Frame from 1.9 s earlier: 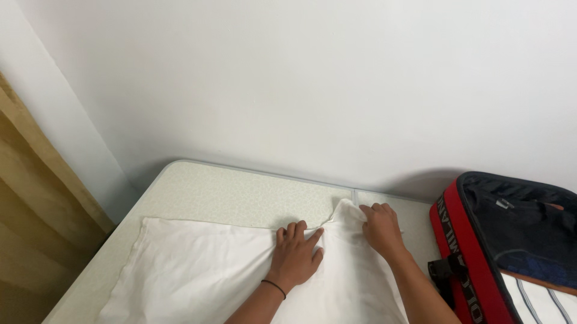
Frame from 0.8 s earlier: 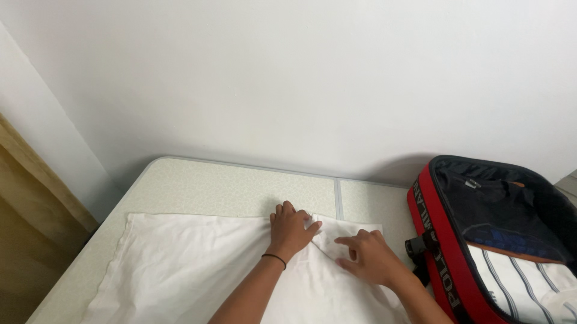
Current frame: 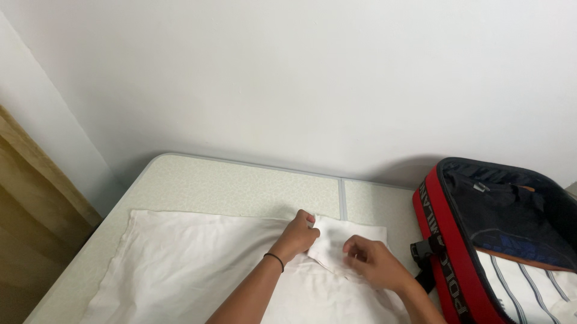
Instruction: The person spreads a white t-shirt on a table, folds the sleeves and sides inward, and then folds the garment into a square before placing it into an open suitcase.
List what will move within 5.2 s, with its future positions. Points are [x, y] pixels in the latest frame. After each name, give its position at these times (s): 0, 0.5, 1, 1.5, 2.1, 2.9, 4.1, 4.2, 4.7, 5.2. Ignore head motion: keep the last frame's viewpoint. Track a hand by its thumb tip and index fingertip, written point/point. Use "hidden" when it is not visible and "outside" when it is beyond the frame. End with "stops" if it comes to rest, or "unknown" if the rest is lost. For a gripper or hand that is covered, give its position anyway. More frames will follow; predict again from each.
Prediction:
white t-shirt: [248, 274] [245, 274] [252, 275] [254, 274] [254, 272] [254, 272] [256, 263] [256, 261] [260, 243] [253, 245]
left hand: [317, 233]/[311, 221] [319, 240]/[309, 218] [285, 227]/[279, 211] [300, 229]/[297, 222] [318, 243]/[314, 244] [328, 244]/[319, 217] [228, 213]/[213, 194] [228, 209]/[213, 191] [228, 193]/[214, 177] [204, 204]/[196, 197]
right hand: [348, 261]/[347, 260] [364, 240]/[364, 238] [367, 244]/[367, 237] [341, 244]/[344, 233] [347, 265]/[336, 255] [341, 239]/[346, 222] [340, 227]/[348, 209] [340, 222]/[348, 206] [335, 204]/[342, 188] [331, 203]/[341, 193]

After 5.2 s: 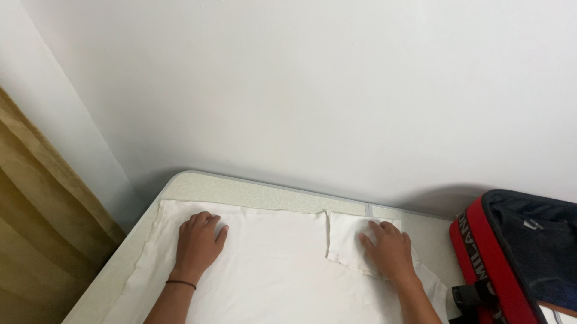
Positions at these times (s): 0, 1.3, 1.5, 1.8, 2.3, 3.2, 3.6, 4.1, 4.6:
white t-shirt: [275, 277] [276, 281] [277, 282] [279, 282] [282, 278] [282, 260] [283, 259] [280, 268] [275, 298]
left hand: [225, 228]/[217, 219] [182, 221]/[174, 207] [184, 219]/[176, 204] [187, 219]/[179, 204] [230, 222]/[219, 204] [202, 197]/[202, 182] [190, 197]/[198, 181] [177, 197]/[177, 194] [155, 235]/[158, 225]
right hand: [362, 236]/[372, 225] [363, 244]/[369, 226] [362, 245]/[368, 225] [362, 242]/[369, 223] [352, 243]/[358, 222] [374, 220]/[370, 202] [380, 219]/[374, 203] [388, 223]/[391, 221] [401, 265]/[405, 262]

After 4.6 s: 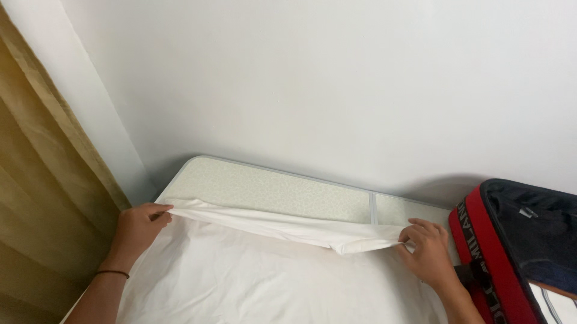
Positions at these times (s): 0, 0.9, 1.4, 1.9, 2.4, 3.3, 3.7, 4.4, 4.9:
white t-shirt: [279, 274] [277, 281] [279, 279] [278, 281] [279, 281] [281, 281] [286, 270] [288, 242] [290, 242]
left hand: [168, 214]/[170, 206] [159, 226]/[160, 230] [259, 228]/[260, 209] [261, 239]/[243, 214] [214, 220]/[189, 204] [262, 245]/[242, 220] [262, 232]/[243, 209] [272, 199]/[254, 179] [204, 195]/[174, 198]
right hand: [399, 247]/[402, 244] [398, 254]/[392, 259] [300, 254]/[297, 238] [344, 253]/[354, 228] [378, 249]/[395, 231] [358, 257]/[368, 234] [355, 244]/[364, 223] [357, 212]/[366, 194] [358, 210]/[367, 193]

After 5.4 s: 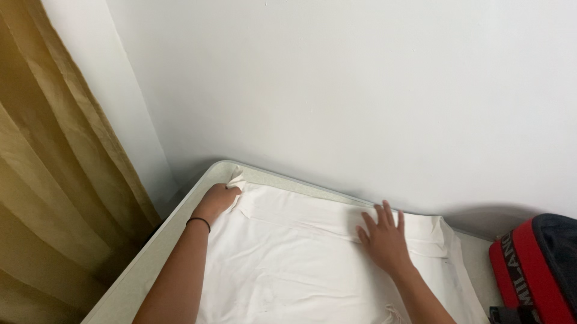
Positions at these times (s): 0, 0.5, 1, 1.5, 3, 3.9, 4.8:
left hand: [238, 194]/[233, 198] [234, 191]/[231, 184] [239, 183]/[223, 181] [222, 178]/[222, 176] [210, 184]/[190, 193] [235, 219]/[227, 210] [181, 270]/[178, 237]
right hand: [358, 228]/[364, 211] [292, 229]/[295, 212] stops

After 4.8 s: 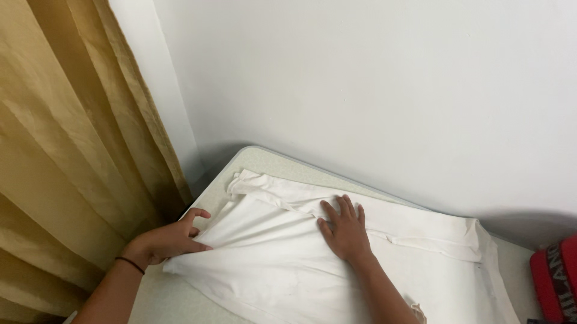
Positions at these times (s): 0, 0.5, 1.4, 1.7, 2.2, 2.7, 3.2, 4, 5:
white t-shirt: [341, 259] [335, 257] [336, 272] [336, 262] [335, 254] [337, 250] [332, 249] [330, 263] [325, 245]
left hand: [215, 249]/[211, 217] [263, 251]/[249, 224] [268, 208]/[256, 196] [279, 198]/[261, 187] [261, 187]/[251, 176] [234, 183]/[231, 168] [308, 232]/[300, 204] [304, 234]/[298, 211] [316, 199]/[307, 178]
right hand: [320, 220]/[325, 201] [341, 214]/[344, 207] [373, 232]/[383, 221] [387, 230]/[397, 216] [391, 224]/[398, 211] [394, 223]/[401, 211] [390, 246]/[397, 228] outside [398, 240]/[413, 221]

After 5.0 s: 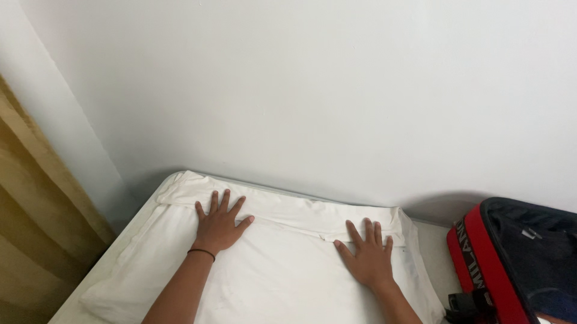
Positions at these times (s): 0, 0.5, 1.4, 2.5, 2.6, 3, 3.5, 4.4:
white t-shirt: [269, 264] [271, 263] [287, 275] [297, 283] [301, 276] [292, 269] [295, 280] [292, 276]
left hand: [252, 218]/[242, 198] [263, 233]/[255, 212] [132, 281]/[121, 273] outside outside outside outside outside/[339, 317]
right hand: [337, 243]/[350, 222] [332, 257]/[342, 231] outside/[358, 319] outside outside outside outside outside

